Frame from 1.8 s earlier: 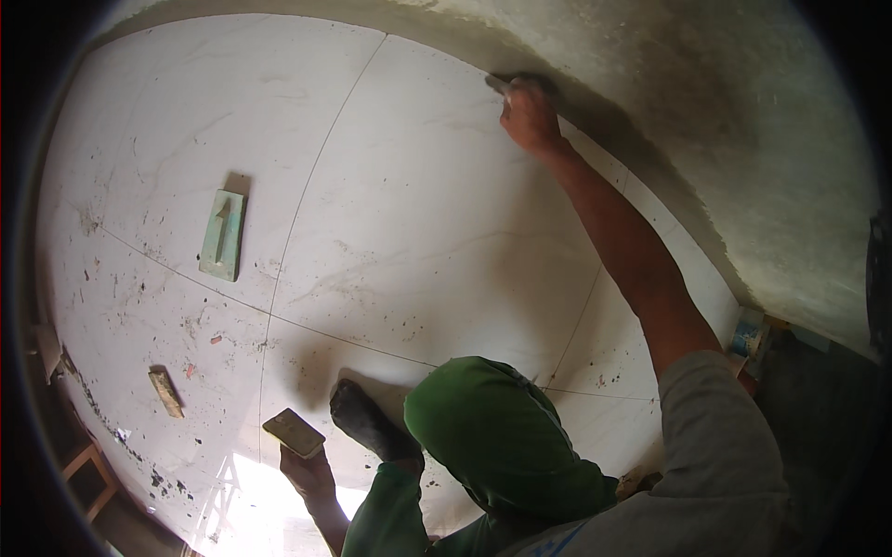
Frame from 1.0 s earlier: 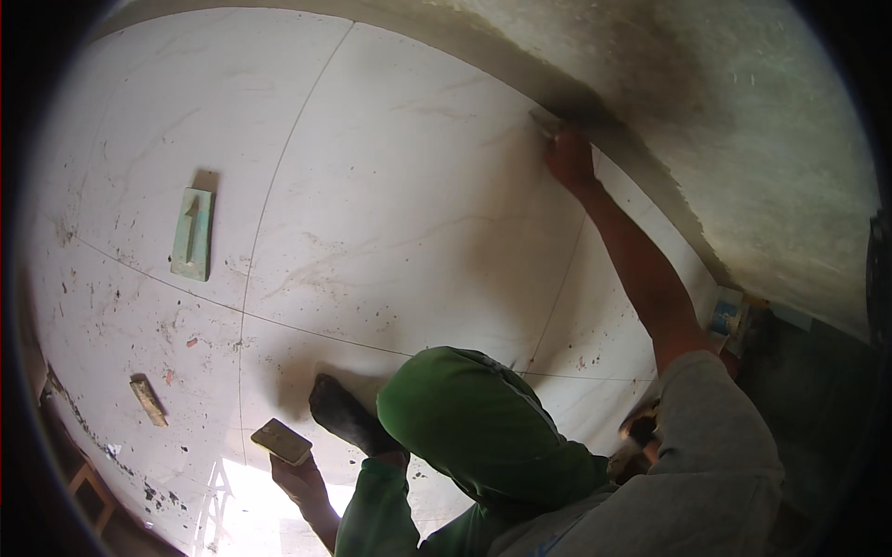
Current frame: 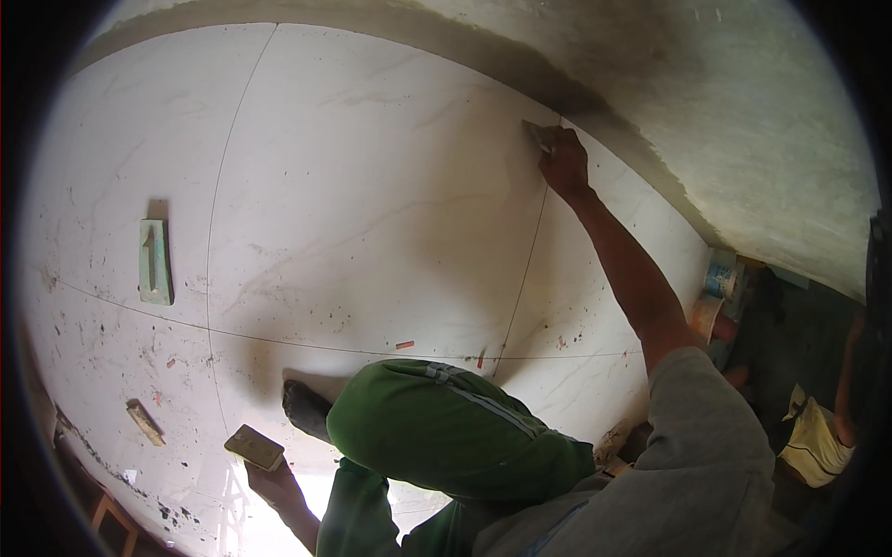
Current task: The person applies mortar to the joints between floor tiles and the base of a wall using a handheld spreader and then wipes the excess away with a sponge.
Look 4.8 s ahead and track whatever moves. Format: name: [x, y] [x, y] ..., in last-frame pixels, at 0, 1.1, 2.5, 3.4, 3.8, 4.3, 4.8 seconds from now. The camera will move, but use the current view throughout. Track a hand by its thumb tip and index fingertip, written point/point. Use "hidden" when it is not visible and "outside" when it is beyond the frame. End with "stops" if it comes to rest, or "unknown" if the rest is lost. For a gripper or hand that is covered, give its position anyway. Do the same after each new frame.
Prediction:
olive-yellow rectangular sponge: [254, 447] [255, 458] [263, 471] stops
flat gray mortar spreader: [538, 136] [439, 67] [230, 33] stops
left hand: [247, 458]/[250, 443] [251, 468]/[249, 451] [256, 484]/[259, 466] [256, 476]/[257, 463] stops
right hand: [546, 142]/[547, 124] [452, 87]/[452, 80] [246, 48]/[250, 45] [233, 54]/[233, 57] stops

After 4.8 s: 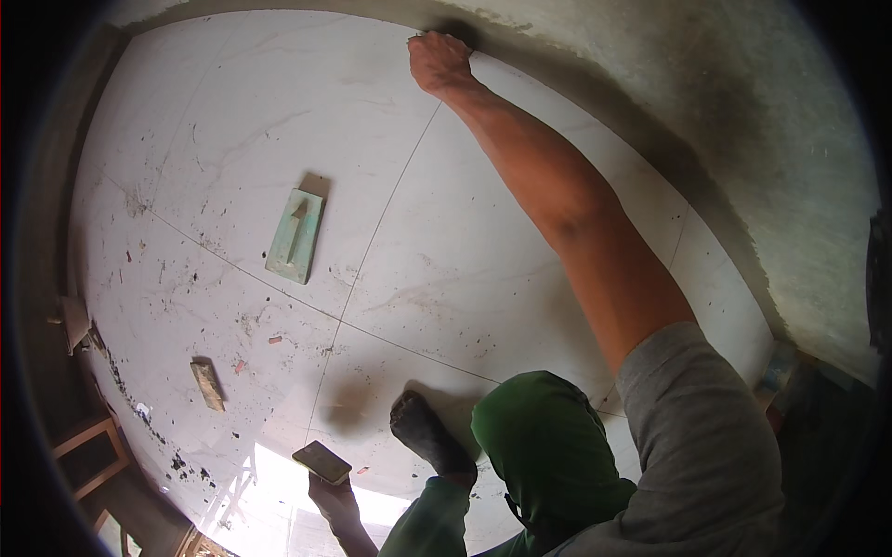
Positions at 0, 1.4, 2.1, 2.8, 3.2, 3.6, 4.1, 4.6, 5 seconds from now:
olive-yellow rectangular sponge: [322, 462] [326, 464] [323, 464] [328, 463] [324, 465] [329, 462] [361, 406] [613, 323] [622, 331]
flat gray mortar spreader: [422, 35] [486, 55] [485, 56] [485, 52] [402, 184] [456, 211] [556, 248] [644, 380] [649, 396]
left hand: [323, 467]/[323, 462] [321, 473]/[323, 457] [314, 472]/[321, 457] [316, 472]/[319, 455] [315, 472]/[320, 456] [321, 468]/[327, 451] [382, 414]/[370, 401] [600, 327]/[619, 322] [615, 326]/[633, 328]
right hand: [422, 58]/[419, 62] [500, 71]/[500, 63] [499, 68]/[501, 60] [497, 64]/[498, 55] [443, 167]/[440, 163] [491, 211]/[492, 212] [560, 276]/[558, 273] [637, 387]/[643, 374] [650, 409]/[651, 396]

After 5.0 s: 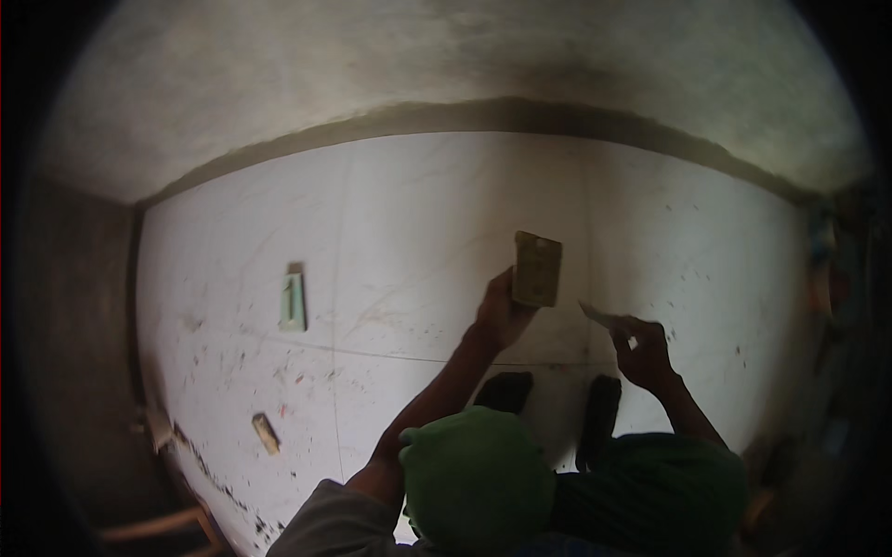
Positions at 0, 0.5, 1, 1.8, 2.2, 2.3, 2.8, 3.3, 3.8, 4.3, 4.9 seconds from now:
olive-yellow rectangular sponge: [537, 269] [540, 256] [497, 212] [513, 224] [490, 244] [488, 247] [475, 266] [457, 274] [421, 277] [451, 258] [471, 252]
flat gray mortar spreader: [599, 316] [625, 380] [681, 324] [614, 334] [610, 319] [566, 358] stops
small orange tile spacer: hidden [568, 367] [568, 367] [568, 367] [568, 367] [568, 367] [562, 370] [564, 400] [566, 428] [567, 454] [567, 454]
left hand: [525, 268]/[548, 262] [520, 250]/[544, 248] [486, 208]/[504, 202] [499, 218]/[518, 214] [479, 241]/[494, 234] [477, 246]/[491, 238] [461, 265]/[477, 254] [439, 273]/[457, 262] [406, 279]/[423, 264] [442, 262]/[450, 248] [455, 252]/[471, 242]
right hand: [621, 331]/[614, 318] [631, 392]/[628, 386] [679, 343]/[678, 342] [616, 337]/[621, 340] [617, 334]/[619, 315] [603, 360]/[599, 347] [582, 380]/[579, 372] [574, 412]/[573, 404] [609, 330]/[598, 305] [504, 388]/[502, 367] [631, 340]/[631, 311]

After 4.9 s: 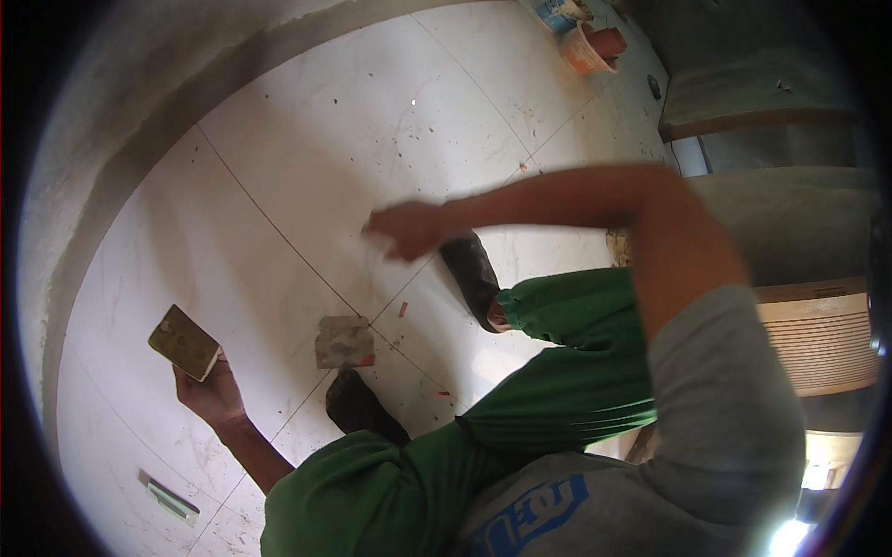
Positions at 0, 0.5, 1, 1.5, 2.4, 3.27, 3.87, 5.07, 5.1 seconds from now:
olive-yellow rectangular sponge: [184, 343] [168, 307] [201, 301] [206, 296] [198, 302] [206, 288] [233, 350] [268, 321] [271, 312]
flat gray mortar spreader: [344, 343] [344, 343] [344, 343] [344, 343] [344, 343] [344, 343] [344, 343] [339, 270] [338, 262]
left hand: [175, 359]/[176, 335] [153, 322]/[163, 300] [189, 312]/[198, 292] [193, 301]/[203, 285] [188, 307]/[198, 287] [201, 293]/[204, 277] [218, 368]/[218, 338] [288, 331]/[266, 314] [294, 320]/[274, 300]
right hand: [387, 255]/[365, 228] [510, 164]/[523, 171] [516, 171]/[518, 181] [520, 176]/[519, 185] [524, 171]/[529, 182] [487, 217]/[480, 187] [392, 246]/[366, 215] [343, 259]/[333, 259] [348, 253]/[333, 250]

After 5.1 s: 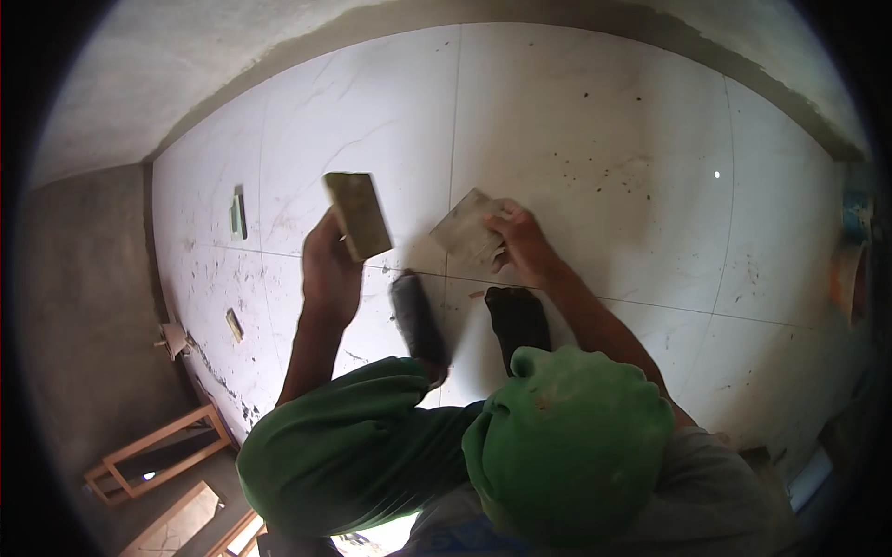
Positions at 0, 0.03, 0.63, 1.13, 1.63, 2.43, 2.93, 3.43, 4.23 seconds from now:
olive-yellow rectangular sponge: [358, 214] [364, 211] [513, 201] [456, 177] [431, 192] [437, 189] [441, 188] [450, 185] [442, 189]
flat gray mortar spreader: [468, 228] [470, 222] [532, 203] [687, 118] [640, 56] [579, 46] [514, 82] [471, 31] [578, 58]
left hand: [363, 232]/[363, 209] [372, 230]/[374, 207] [494, 186]/[500, 188] [444, 172]/[456, 171] [409, 184]/[430, 178] [414, 180]/[434, 178] [424, 176]/[444, 177] [431, 170]/[452, 172] [426, 178]/[446, 177]
right hand: [476, 225]/[477, 216] [481, 225]/[481, 210] [548, 221]/[549, 229] [700, 132]/[693, 125] [661, 66]/[636, 45] [598, 50]/[585, 38] [546, 81]/[537, 78] [491, 40]/[490, 39] [599, 75]/[581, 58]

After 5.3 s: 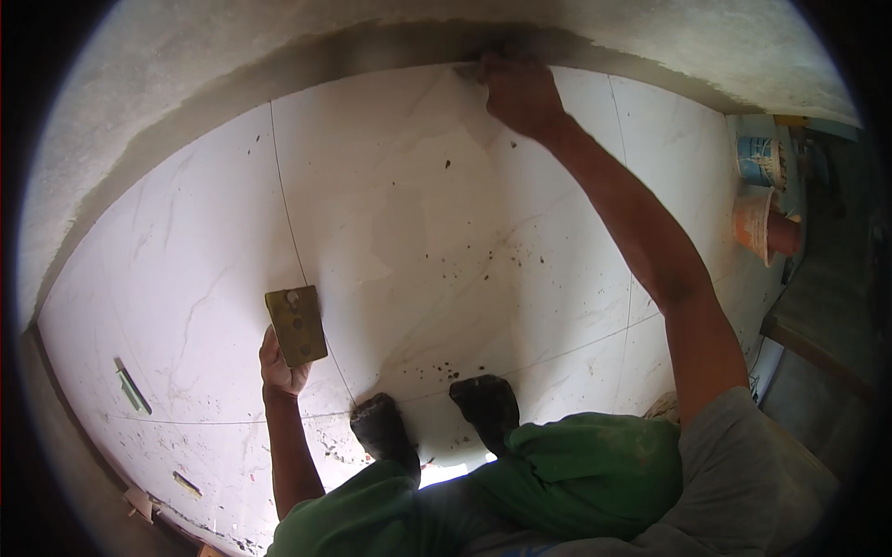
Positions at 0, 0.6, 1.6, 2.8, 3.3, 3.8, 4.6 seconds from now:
flat gray mortar spreader: [472, 72] [427, 72] [574, 82] [556, 80] [621, 103] [616, 87] [645, 103]
right hand: [502, 88]/[491, 77] [455, 91]/[452, 88] [594, 98]/[591, 77] [577, 94]/[573, 76] [628, 127]/[626, 122] [622, 110]/[625, 101] [646, 98]/[646, 94]

